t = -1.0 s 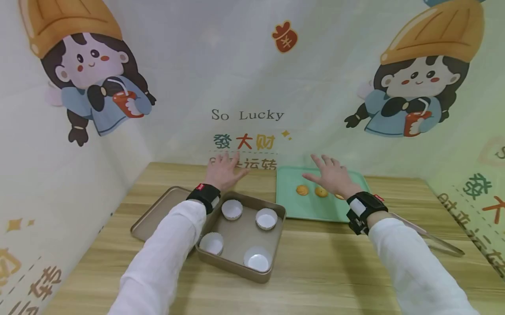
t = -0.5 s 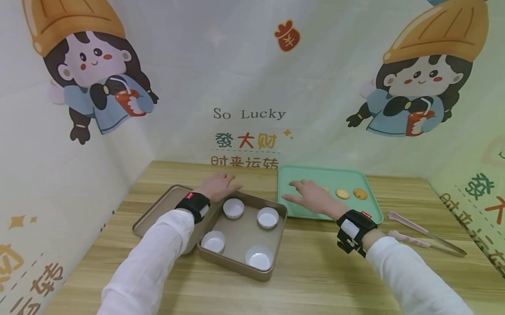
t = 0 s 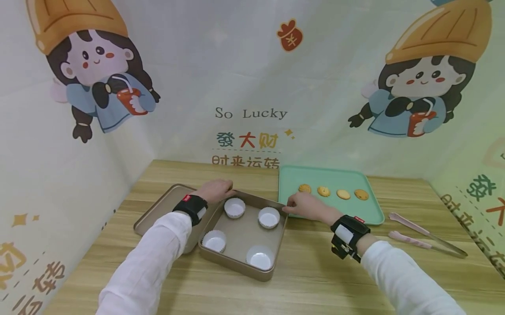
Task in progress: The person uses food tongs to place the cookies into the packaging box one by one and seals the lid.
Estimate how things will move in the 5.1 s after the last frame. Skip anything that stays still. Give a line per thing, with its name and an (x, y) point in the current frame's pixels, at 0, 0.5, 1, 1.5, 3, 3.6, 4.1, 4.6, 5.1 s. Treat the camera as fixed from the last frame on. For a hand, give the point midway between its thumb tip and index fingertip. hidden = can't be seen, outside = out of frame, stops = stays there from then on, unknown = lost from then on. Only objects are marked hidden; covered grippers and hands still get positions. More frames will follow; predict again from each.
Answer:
square bronze tin box: (245, 235) (250, 238) (271, 245) (287, 247) (292, 248) stops
pink-tipped food tongs: (425, 237) (425, 237) (425, 237) (425, 237) (425, 237) (425, 237) (426, 234) (428, 226) (398, 198)
left hand: (228, 191) (230, 194) (242, 201) (251, 205) (251, 219) stops
right hand: (277, 208) (284, 209) (299, 210) (308, 210) (338, 204) (408, 231) (409, 235) (412, 229) (387, 202)

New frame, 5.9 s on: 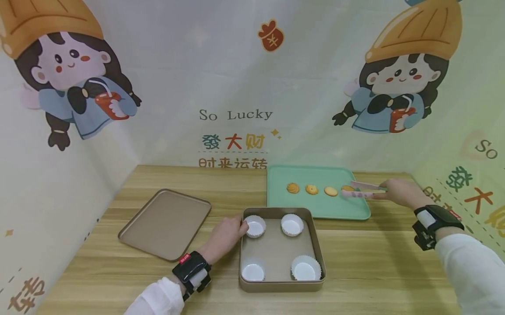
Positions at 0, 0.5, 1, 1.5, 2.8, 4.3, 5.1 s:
pink-tipped food tongs: (373, 191) (371, 191) (370, 191) (366, 189) (283, 217) (300, 205) (311, 185)
brown chocolate chip cookie: (347, 190) (347, 189) (346, 189) (338, 183) (257, 221) (254, 230) (254, 230)
right hand: (361, 196) (359, 196) (362, 197) (357, 192) (284, 217) (298, 204) (306, 191)

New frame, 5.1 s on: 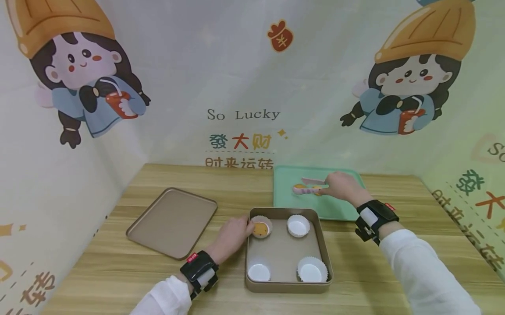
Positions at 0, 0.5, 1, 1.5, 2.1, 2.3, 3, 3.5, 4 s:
pink-tipped food tongs: (319, 186) (319, 188) (317, 188) (320, 187) (329, 198) (331, 210) (323, 224) (325, 223) (337, 188)
golden swirl cookie: (299, 187) (299, 187) (299, 186) (300, 185) (302, 193) (302, 205) (300, 223) (297, 228) (297, 228)
right hand: (313, 192) (313, 191) (312, 191) (316, 192) (325, 201) (328, 211) (322, 226) (322, 224) (333, 196)

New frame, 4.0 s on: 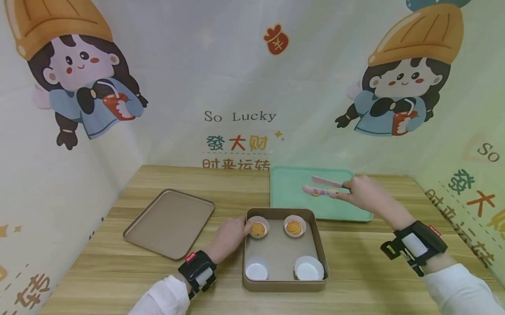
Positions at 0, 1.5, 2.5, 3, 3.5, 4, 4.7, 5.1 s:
pink-tipped food tongs: (332, 188) (331, 192) (326, 200) (300, 242) (286, 259) (285, 260) (299, 243) (345, 197)
yellow ring cookie: (315, 192) (314, 189) (296, 195) (268, 245) (257, 264) (257, 267) stops
right hand: (328, 196) (324, 194) (322, 203) (300, 238) (289, 254) (288, 256) (299, 238) (339, 206)

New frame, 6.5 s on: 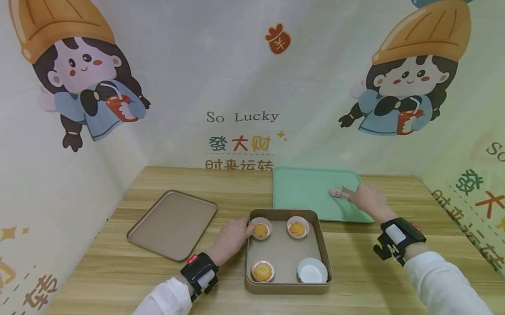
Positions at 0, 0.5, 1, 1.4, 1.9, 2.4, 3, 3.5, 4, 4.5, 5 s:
pink-tipped food tongs: (348, 194) (349, 193) (351, 192) (343, 219) (342, 252) (337, 269) (339, 267) (333, 266) (339, 247) (393, 212) (402, 215)
pale oval cookie: (336, 192) (336, 189) (330, 185) (316, 210) (314, 247) (308, 264) (311, 262) (311, 266) (306, 265) stops
right hand: (338, 196) (338, 195) (343, 200) (339, 224) (339, 253) (334, 265) (336, 265) (331, 265) (335, 247) (380, 220) (388, 220)

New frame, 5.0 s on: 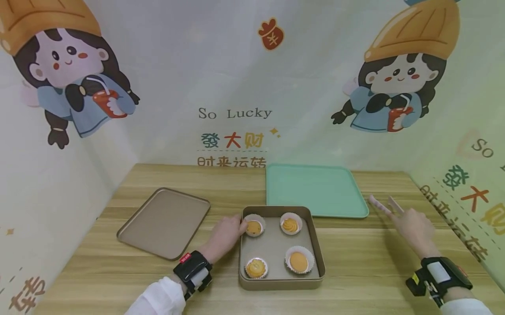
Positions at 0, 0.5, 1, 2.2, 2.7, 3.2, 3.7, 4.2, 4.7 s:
flat bronze tin lid: (164, 222) (164, 222) (164, 222) (164, 222) (164, 222) (166, 223) (178, 204) (192, 184) (262, 188)
pink-tipped food tongs: (392, 211) (389, 214) (388, 217) (390, 226) stops
left hand: (240, 220) (239, 220) (239, 219) (233, 216) (163, 214) (125, 225) unknown
right hand: (379, 215) (372, 217) (367, 213) (305, 229) stops

